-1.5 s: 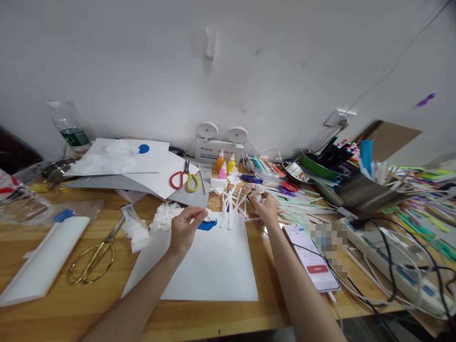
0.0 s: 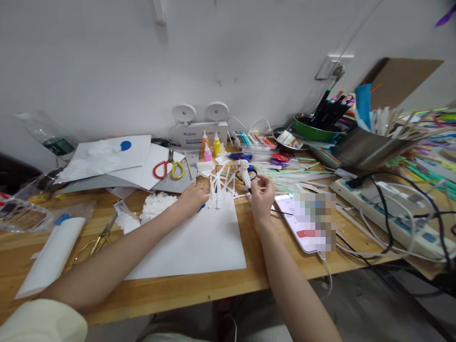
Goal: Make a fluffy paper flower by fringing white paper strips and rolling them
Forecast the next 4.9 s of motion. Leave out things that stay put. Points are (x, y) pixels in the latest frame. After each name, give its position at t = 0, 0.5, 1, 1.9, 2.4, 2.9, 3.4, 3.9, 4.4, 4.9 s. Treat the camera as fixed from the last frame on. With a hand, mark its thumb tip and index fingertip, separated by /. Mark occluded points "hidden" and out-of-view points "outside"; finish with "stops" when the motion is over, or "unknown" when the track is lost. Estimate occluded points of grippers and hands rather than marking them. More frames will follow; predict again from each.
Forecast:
blue cutout with white paper fluff: (203, 205) (202, 206) (200, 206) (200, 207) (199, 206) (196, 205) stops
left hand: (204, 199)/(203, 205) (204, 200)/(202, 205) (204, 202)/(204, 203) (205, 201)/(204, 203) (204, 196)/(202, 196) (198, 201)/(203, 202) (207, 218)/(207, 219) (208, 245)/(209, 248) (201, 251)/(198, 265) (199, 253)/(205, 258)
right hand: (256, 182)/(258, 176) (255, 182)/(257, 177) (255, 183)/(255, 177) (254, 183)/(254, 178) (254, 183)/(254, 178) (250, 186)/(248, 183) (213, 223)/(209, 221) (227, 230)/(224, 237) (230, 211)/(230, 209) (233, 217)/(233, 221)

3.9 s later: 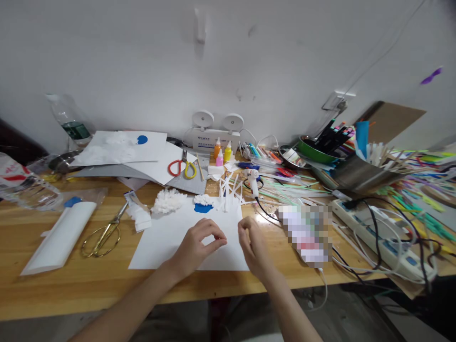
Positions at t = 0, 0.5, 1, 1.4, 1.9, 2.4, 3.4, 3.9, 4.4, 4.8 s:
thin white paper strip: hidden (241, 213) (242, 218) (235, 242) (225, 222) (219, 206) stops
left hand: (226, 240)/(226, 243) (214, 246)/(209, 260) (214, 248)/(217, 253) (239, 249)/(242, 245) (225, 225)/(228, 228) (216, 205)/(216, 209) (213, 209)/(216, 212) (213, 210)/(217, 212) (216, 210)/(221, 210) (216, 211)/(222, 209)
right hand: (242, 229)/(239, 235) (239, 214)/(239, 212) (246, 218)/(245, 222) (241, 242)/(242, 248) (228, 220)/(227, 223) (222, 203)/(221, 204) (220, 210)/(220, 211) stops

